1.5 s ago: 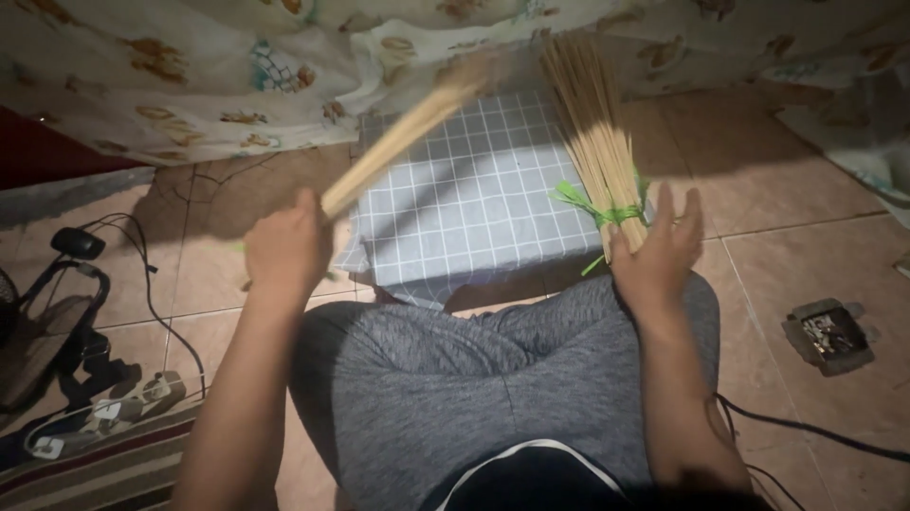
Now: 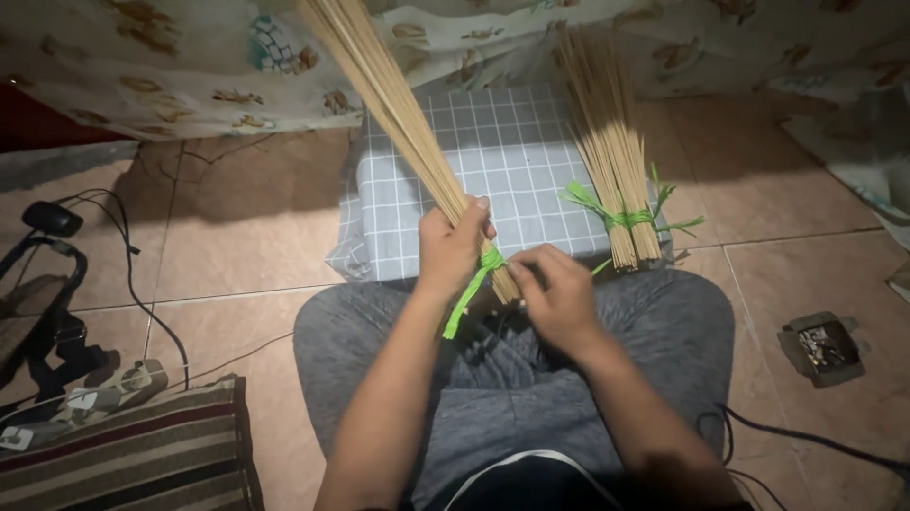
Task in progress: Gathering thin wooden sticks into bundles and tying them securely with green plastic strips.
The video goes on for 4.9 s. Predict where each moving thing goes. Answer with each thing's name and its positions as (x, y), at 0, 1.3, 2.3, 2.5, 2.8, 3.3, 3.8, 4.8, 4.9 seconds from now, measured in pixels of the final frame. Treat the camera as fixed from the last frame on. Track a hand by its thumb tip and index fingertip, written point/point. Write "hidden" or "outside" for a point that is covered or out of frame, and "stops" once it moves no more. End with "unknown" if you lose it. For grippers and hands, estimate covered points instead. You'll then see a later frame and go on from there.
bundle of thin wooden sticks: (409, 142) (387, 159) (237, 157) (327, 165) (405, 159) (447, 186) (432, 193) stops
green plastic strip: (483, 270) (494, 274) (544, 284) (570, 191) (560, 171) stops
left hand: (482, 196)/(489, 224) (456, 198)/(451, 246) (390, 184)/(390, 208) (427, 198)/(420, 222) (479, 213)/(469, 237) (470, 214)/(461, 222) (429, 213)/(413, 201) (412, 211)/(400, 215) (405, 212)/(395, 215)
right hand: (508, 269)/(508, 268) (596, 240)/(588, 277) (530, 276)/(532, 263) (568, 167)/(580, 164) (537, 208)/(564, 181) (456, 276)/(459, 280) (459, 257)/(474, 235) (465, 271)/(474, 243) (470, 273)/(478, 246)

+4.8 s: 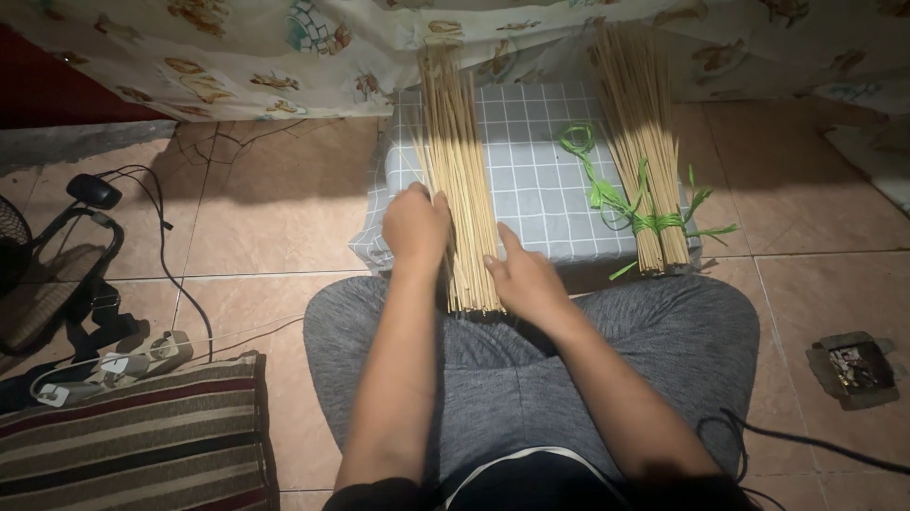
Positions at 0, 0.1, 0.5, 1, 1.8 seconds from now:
left hand: (438, 196)/(426, 200) (432, 197)/(421, 200) (439, 199)/(426, 189) (435, 193)/(430, 173) (452, 198)/(438, 184)
right hand: (489, 259)/(499, 231) (493, 261)/(503, 235) (499, 254)/(502, 227) (497, 257)/(494, 228) (663, 222)/(690, 207)

